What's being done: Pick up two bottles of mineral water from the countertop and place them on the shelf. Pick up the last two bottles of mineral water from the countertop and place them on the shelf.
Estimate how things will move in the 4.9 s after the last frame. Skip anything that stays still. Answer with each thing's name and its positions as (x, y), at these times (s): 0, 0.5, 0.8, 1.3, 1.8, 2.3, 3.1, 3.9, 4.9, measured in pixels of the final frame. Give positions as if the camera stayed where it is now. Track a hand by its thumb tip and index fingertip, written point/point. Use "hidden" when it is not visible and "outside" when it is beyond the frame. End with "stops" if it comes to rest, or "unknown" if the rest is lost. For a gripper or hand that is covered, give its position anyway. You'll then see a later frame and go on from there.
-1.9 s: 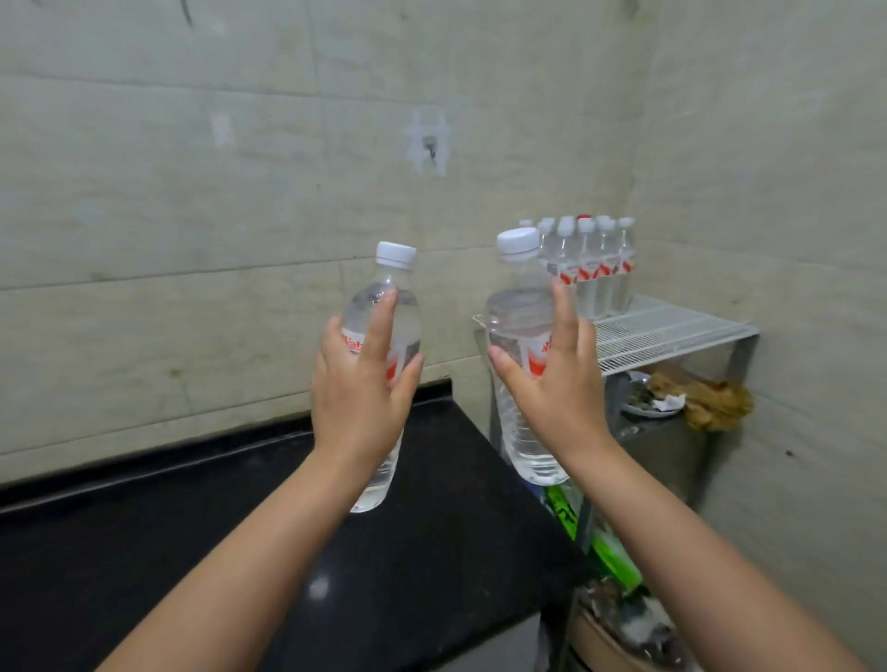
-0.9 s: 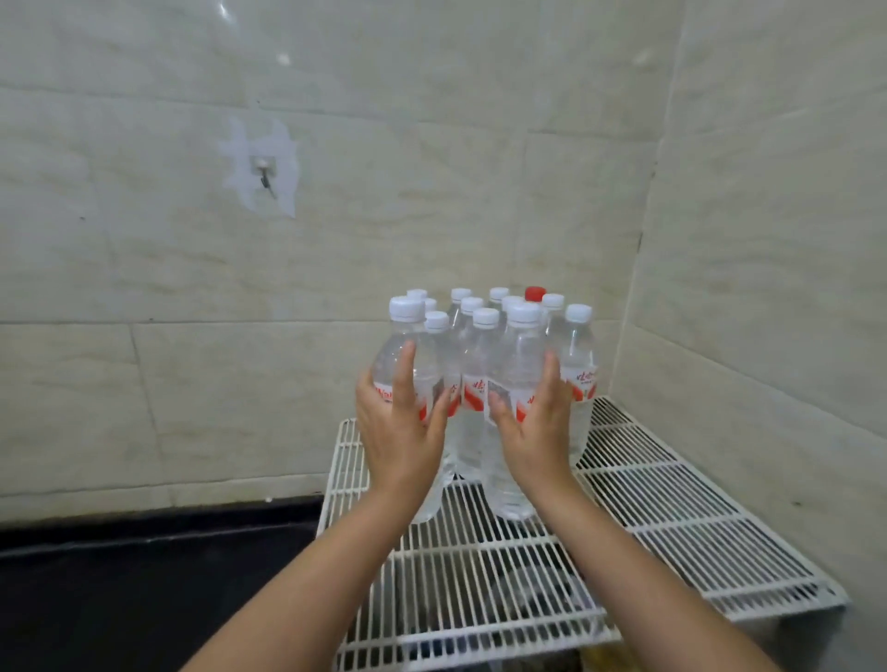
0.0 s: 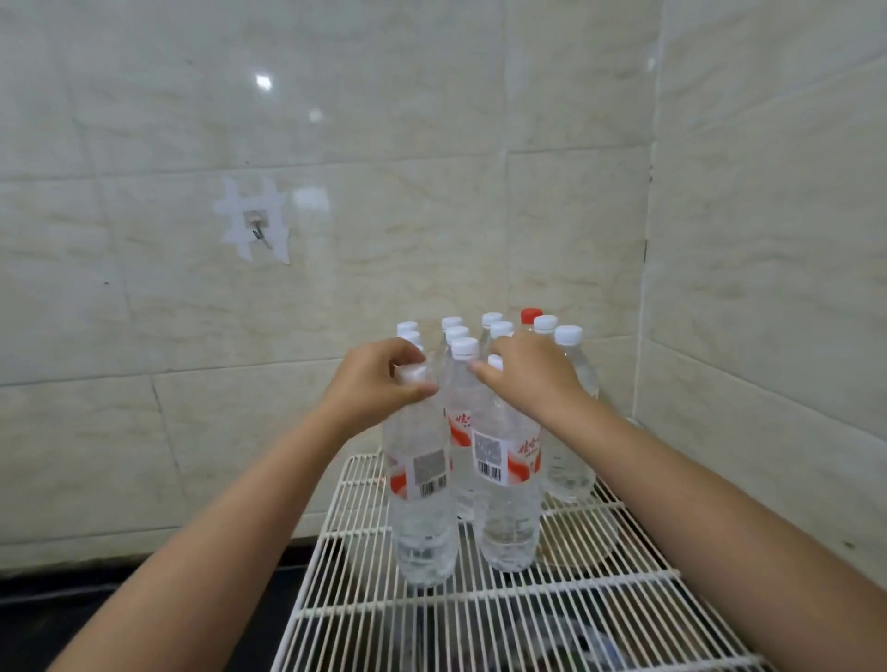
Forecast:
clear water bottle with white cap and red-white label: (420, 474) (446, 447) (427, 441) (448, 436) (433, 439) (433, 434) hidden hidden hidden
clear water bottle with white cap and red-white label: (506, 464) (514, 444) (513, 444) (510, 433) (495, 433) (500, 432) hidden hidden hidden
left hand: (434, 372)/(423, 344) (474, 349)/(442, 326) (437, 345)/(434, 314) (456, 341)/(454, 311) (441, 351)/(440, 319) (428, 346)/(427, 303) outside outside outside
right hand: (470, 345)/(496, 356) (492, 342)/(481, 336) (496, 355)/(491, 348) (494, 333)/(514, 343) (469, 332)/(491, 340) (475, 351)/(498, 305) outside outside outside

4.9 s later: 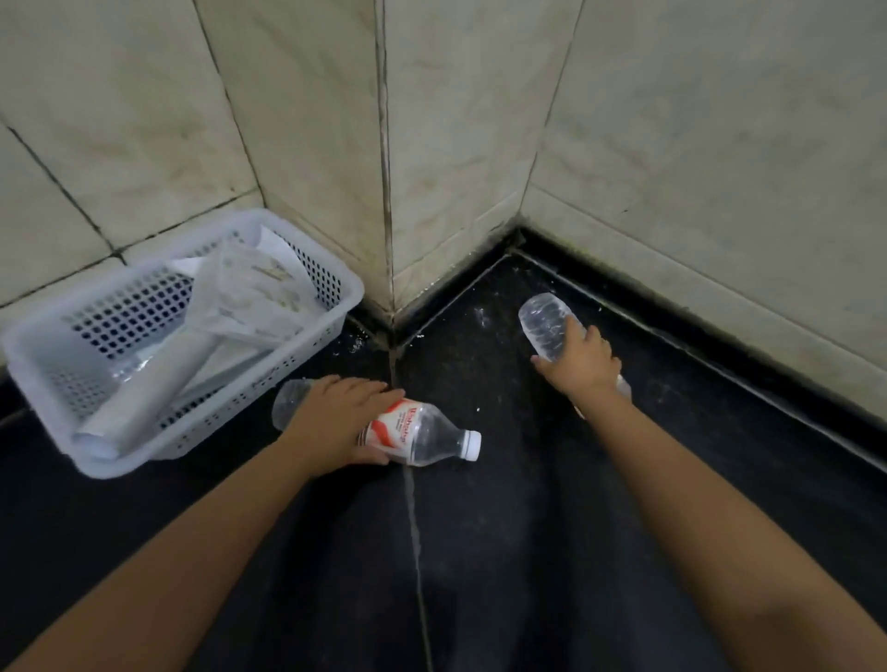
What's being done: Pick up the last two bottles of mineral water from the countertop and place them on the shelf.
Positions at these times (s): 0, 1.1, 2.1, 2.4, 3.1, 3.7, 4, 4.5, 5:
clear water bottle with white cap and red-white label: (377, 423) (474, 560) outside hidden hidden hidden hidden hidden hidden
clear water bottle with white cap and red-white label: (571, 353) (622, 621) outside hidden hidden hidden hidden hidden hidden
left hand: (391, 457)/(402, 385) (504, 571)/(468, 497) outside unknown
right hand: (532, 361)/(571, 319) (596, 573)/(651, 525) outside unknown

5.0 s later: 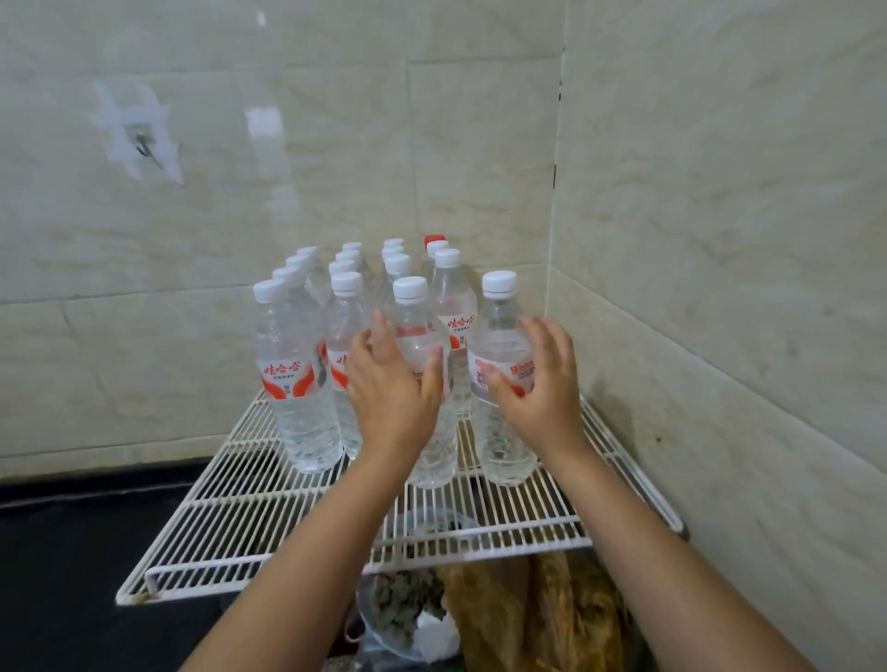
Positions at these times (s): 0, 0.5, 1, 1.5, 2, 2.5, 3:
clear water bottle with white cap and red-white label: (420, 382) (416, 384) (409, 392) (411, 393) (412, 359) (410, 359) (405, 357)
clear water bottle with white cap and red-white label: (503, 378) (504, 385) (508, 391) (496, 388) (468, 351) (463, 356) (462, 354)
left hand: (432, 343)/(374, 303) (423, 308)/(420, 286) (430, 279)/(389, 285) (421, 302)/(428, 283) (428, 276)/(420, 264) (417, 283)/(409, 273) (386, 319)/(372, 272)
right hand: (482, 364)/(516, 317) (478, 299)/(484, 291) (474, 299)/(502, 296) (480, 303)/(475, 277) (456, 275)/(457, 254) (439, 278)/(441, 255) (445, 283)/(458, 242)

